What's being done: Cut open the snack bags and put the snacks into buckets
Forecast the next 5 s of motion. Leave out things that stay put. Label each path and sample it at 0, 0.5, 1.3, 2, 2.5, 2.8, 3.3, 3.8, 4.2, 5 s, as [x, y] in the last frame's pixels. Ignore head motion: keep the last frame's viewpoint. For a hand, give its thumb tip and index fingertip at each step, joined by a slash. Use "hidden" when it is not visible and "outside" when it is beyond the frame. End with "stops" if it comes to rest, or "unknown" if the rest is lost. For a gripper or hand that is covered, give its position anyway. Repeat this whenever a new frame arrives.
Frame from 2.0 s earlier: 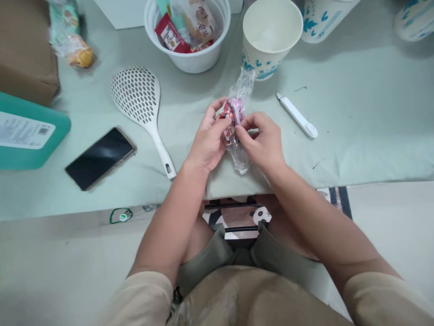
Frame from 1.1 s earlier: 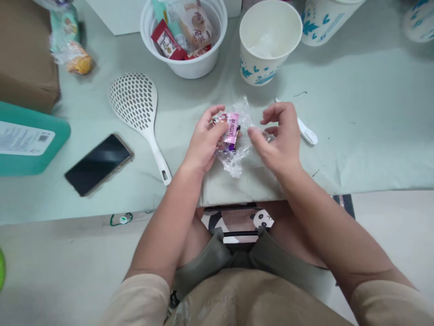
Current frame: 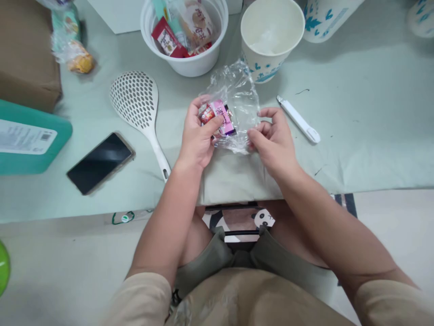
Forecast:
clear plastic wrap: [235, 107] [231, 100] [228, 101] [237, 113] [243, 120] [239, 117] [237, 122] [237, 121] [232, 122] [225, 124]
bunch of small wrapped candies: [217, 118] [213, 114] [213, 117] [226, 123] [231, 133] [230, 130] [235, 132] [232, 132] stops
left hand: [225, 111]/[208, 96] [214, 106]/[196, 87] [199, 99]/[193, 86] [209, 101]/[215, 100] [218, 109]/[211, 104] [233, 136]/[221, 136] [214, 122]/[208, 132] [220, 134]/[216, 130] [210, 122]/[201, 126] [200, 112]/[193, 121]
right hand: [242, 126]/[255, 118] [244, 124]/[253, 118] [253, 130]/[258, 131] [236, 151]/[242, 146] [234, 154]/[237, 153] [233, 154]/[232, 150] [234, 146]/[236, 121] [231, 145]/[234, 121] stops

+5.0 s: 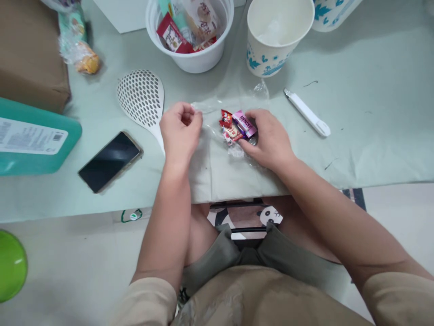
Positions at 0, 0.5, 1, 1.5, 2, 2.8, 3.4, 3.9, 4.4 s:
clear plastic wrap: [232, 120] [233, 116] [233, 116] [234, 122] [235, 124] [235, 121] [237, 131] [233, 128] [235, 126]
left hand: [207, 107]/[199, 117] [235, 149]/[233, 141] [229, 149]/[233, 142] [211, 159]/[215, 164] [220, 166]/[223, 169] [227, 142]/[229, 129] [215, 133]/[207, 116] [206, 123]/[205, 108] [203, 123]/[203, 107]
right hand: [238, 141]/[240, 119] [238, 141]/[239, 121] [241, 141]/[240, 121] [241, 141]/[240, 120] [240, 140]/[241, 120] [237, 143]/[238, 120] [246, 132]/[247, 115] [259, 109]/[261, 94] [269, 105]/[267, 95]

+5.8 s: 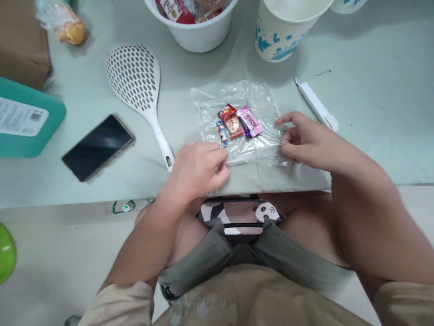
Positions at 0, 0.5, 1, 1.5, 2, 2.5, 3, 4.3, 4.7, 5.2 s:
clear plastic wrap: [240, 124] [254, 131] [248, 124] [238, 124] [242, 125] stops
bunch of small wrapped candies: [238, 124] [245, 127] [242, 125] [237, 125] [239, 125] [241, 125] [244, 122] [238, 122] [256, 111] [244, 120]
left hand: [220, 164]/[217, 171] [230, 130]/[235, 127] [227, 130]/[236, 100] [228, 122]/[226, 116] [215, 105]/[215, 102] [218, 106]/[218, 101] [221, 106]/[217, 107] [226, 123]/[222, 119] [230, 115]/[231, 113] [240, 128]/[237, 120]
right hand: [282, 152]/[272, 130] [291, 113]/[289, 109] [256, 115]/[252, 96] [244, 132]/[244, 112] [251, 130]/[246, 115] [254, 129]/[246, 120] [266, 120]/[266, 118] [244, 134]/[248, 130] [256, 94]/[255, 112] [243, 97]/[237, 111]

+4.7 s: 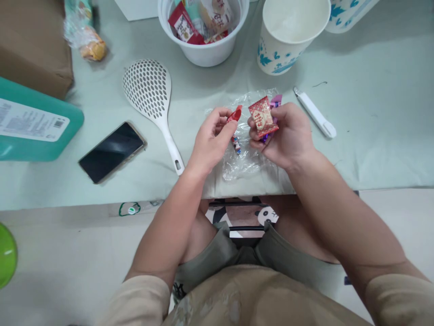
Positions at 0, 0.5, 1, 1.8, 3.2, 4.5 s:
clear plastic wrap: [247, 132] [247, 132] [250, 130] [250, 129] [233, 130] [250, 127]
bunch of small wrapped candies: [260, 120] [250, 127] [255, 127] [249, 133] [193, 27] [193, 27]
left hand: [235, 122]/[236, 120] [245, 134]/[242, 127] [233, 133]/[228, 116] [226, 114]/[225, 117] [218, 103]/[218, 114] [224, 94]/[223, 97]
right hand: [260, 104]/[259, 120] [249, 107]/[242, 119] [241, 136]/[243, 122] [242, 141]/[240, 134] [222, 60]/[221, 59] [280, 137]/[274, 130]

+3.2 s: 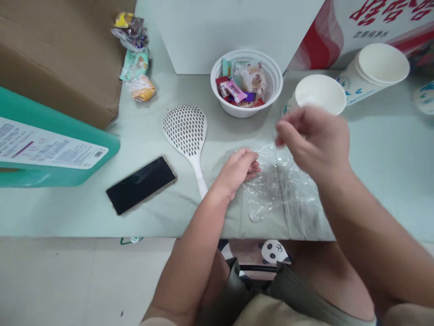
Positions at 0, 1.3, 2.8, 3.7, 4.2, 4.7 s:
clear plastic wrap: [275, 181] [282, 177] [285, 161] [297, 175] [297, 162] [301, 171]
left hand: [259, 153]/[256, 161] [261, 145]/[261, 147] [248, 137]/[248, 139] [283, 164]/[277, 168] [263, 156]/[271, 149] [252, 130]/[259, 157]
right hand: [271, 127]/[271, 126] [312, 187]/[308, 182] [349, 153]/[319, 163] [335, 159]/[317, 162] [336, 159]/[326, 156] [406, 179]/[334, 186]

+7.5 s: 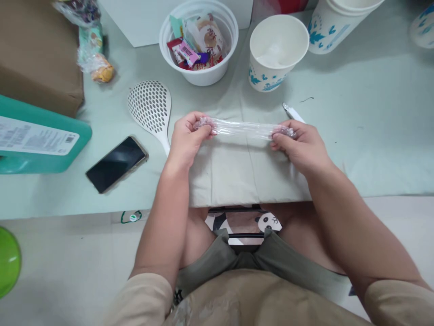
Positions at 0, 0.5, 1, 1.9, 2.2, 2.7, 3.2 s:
clear plastic wrap: [244, 129] [249, 153] [249, 136] [255, 147] [273, 140] [279, 140] [265, 142]
left hand: [212, 129]/[210, 120] [220, 109]/[214, 117] [219, 106]/[222, 113] [258, 123]/[260, 138] [269, 147]/[254, 158] [280, 147]/[273, 146] [274, 139]/[268, 140]
right hand: [268, 136]/[273, 132] [283, 133]/[262, 135] [267, 163]/[244, 165] [257, 167]/[250, 176] [272, 156]/[251, 142] [265, 152]/[268, 163] [255, 151]/[261, 162]

